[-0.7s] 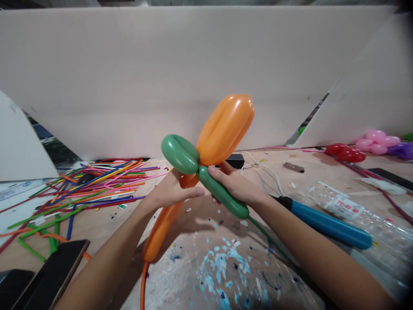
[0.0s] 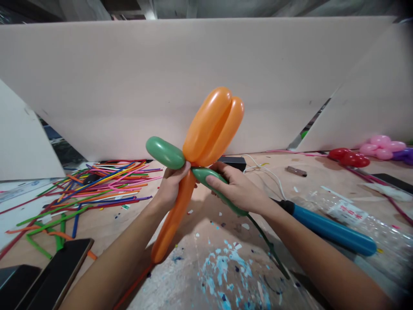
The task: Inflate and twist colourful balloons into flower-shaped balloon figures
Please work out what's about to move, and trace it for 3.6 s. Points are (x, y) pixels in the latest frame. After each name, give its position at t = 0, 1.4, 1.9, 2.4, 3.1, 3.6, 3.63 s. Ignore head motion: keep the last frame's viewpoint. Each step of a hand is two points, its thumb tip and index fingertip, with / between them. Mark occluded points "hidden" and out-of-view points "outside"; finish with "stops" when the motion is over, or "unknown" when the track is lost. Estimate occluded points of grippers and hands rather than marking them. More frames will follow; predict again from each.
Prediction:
orange and green balloon flower: (192, 164) (197, 169) (192, 170) (195, 180) (199, 197) (185, 149) (185, 147)
left hand: (191, 160)/(194, 169) (196, 169)/(199, 176) (185, 160)/(197, 176) unknown

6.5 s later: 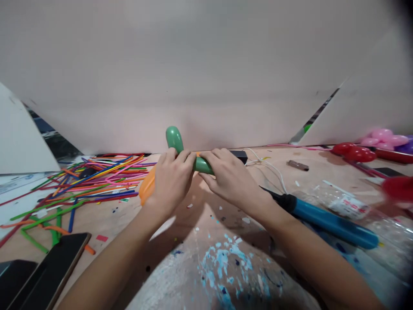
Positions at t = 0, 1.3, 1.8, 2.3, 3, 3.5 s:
orange and green balloon flower: (187, 157) (204, 200) (184, 176) (163, 152) (185, 156) (185, 159)
left hand: (192, 165)/(196, 158) (191, 168)/(196, 166) unknown
right hand: (203, 171)/(201, 161) (196, 164)/(197, 158) unknown

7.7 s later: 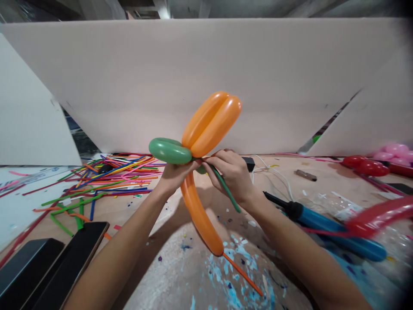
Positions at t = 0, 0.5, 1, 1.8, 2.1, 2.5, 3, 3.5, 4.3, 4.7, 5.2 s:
orange and green balloon flower: (192, 153) (187, 163) (189, 169) (193, 183) (196, 168) (190, 160) (191, 160) (189, 158) (194, 160) (196, 163) (193, 162)
left hand: (201, 162)/(196, 161) (197, 171)/(193, 169) (194, 179)/(193, 176) (191, 197)/(191, 196) (201, 178)/(203, 172) (193, 158)/(195, 162) (195, 162)/(196, 163) (195, 160)/(194, 158) (202, 162)/(199, 162) (204, 164)/(202, 164) (197, 162)/(195, 164)
right hand: (206, 164)/(203, 165) (204, 156)/(214, 162) (202, 162)/(210, 163) (208, 169)/(209, 169) (203, 152)/(202, 150) (199, 161)/(204, 163) (205, 156)/(211, 160) (205, 155)/(202, 157) (208, 155)/(210, 152) (211, 159)/(210, 152) (210, 150)/(212, 143)

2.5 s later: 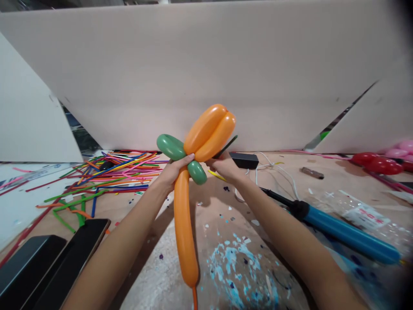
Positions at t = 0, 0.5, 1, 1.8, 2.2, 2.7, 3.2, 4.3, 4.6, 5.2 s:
orange and green balloon flower: (192, 157) (192, 157) (190, 155) (195, 157) (198, 160) (194, 159) (195, 161) (204, 182) (187, 172) (186, 170)
left hand: (194, 155)/(196, 158) (196, 159)/(198, 160) (196, 157)/(196, 155) (204, 159)/(201, 159) (206, 161)/(204, 161) (199, 159)/(196, 161) (202, 166)/(195, 172) (197, 163)/(200, 157) (175, 143)/(187, 147) (171, 144)/(176, 147)
right hand: (200, 158)/(206, 160) (207, 153)/(214, 157) (207, 152)/(204, 154) (210, 152)/(212, 149) (213, 156)/(213, 148) (213, 147)/(215, 138) (214, 146)/(211, 148) (205, 164)/(206, 161) (204, 164)/(204, 164) (202, 173)/(200, 174)

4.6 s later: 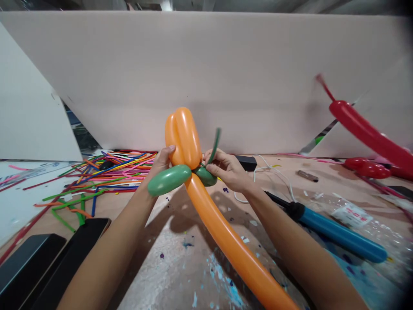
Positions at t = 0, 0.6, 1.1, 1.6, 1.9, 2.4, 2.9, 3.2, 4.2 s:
orange and green balloon flower: (190, 172) (189, 171) (196, 162) (209, 152) (216, 124) (204, 146) (206, 140) (196, 150) (169, 151)
blue balloon hand pump: (337, 230) (337, 230) (337, 230) (337, 230) (337, 230) (337, 230) (337, 230) (337, 230) (333, 195)
left hand: (179, 144)/(190, 148) (175, 145)/(179, 147) (174, 141)/(186, 143) (176, 147)/(170, 139) (214, 158)/(209, 153) (197, 161)/(203, 153) (221, 195)/(224, 189) (198, 169)/(201, 156) (175, 164)/(175, 157)
right hand: (207, 165)/(206, 165) (206, 173)/(203, 174) (209, 163)/(208, 161) (217, 155)/(219, 155) (224, 139)/(225, 138) (208, 149)/(210, 155) (206, 147)/(206, 150) (199, 161)/(199, 160) (276, 182)/(280, 165)

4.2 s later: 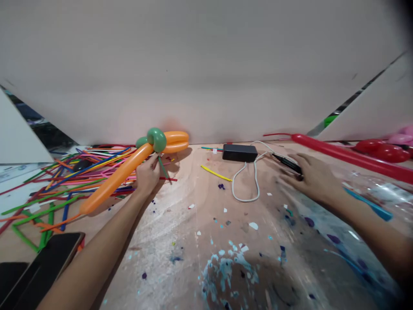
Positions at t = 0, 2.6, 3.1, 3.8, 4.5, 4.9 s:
orange and green balloon flower: (152, 145) (171, 157) (174, 162) (180, 162) stops
blue balloon hand pump: (352, 193) (312, 191) stops
scissors with red and yellow handles: hidden hidden (281, 150) (204, 173) (203, 174) (201, 176)
left hand: (160, 160)/(160, 152) (177, 169)/(180, 167) (180, 175)/(177, 177) (184, 178)/(187, 176) (186, 179)/(185, 179) unknown

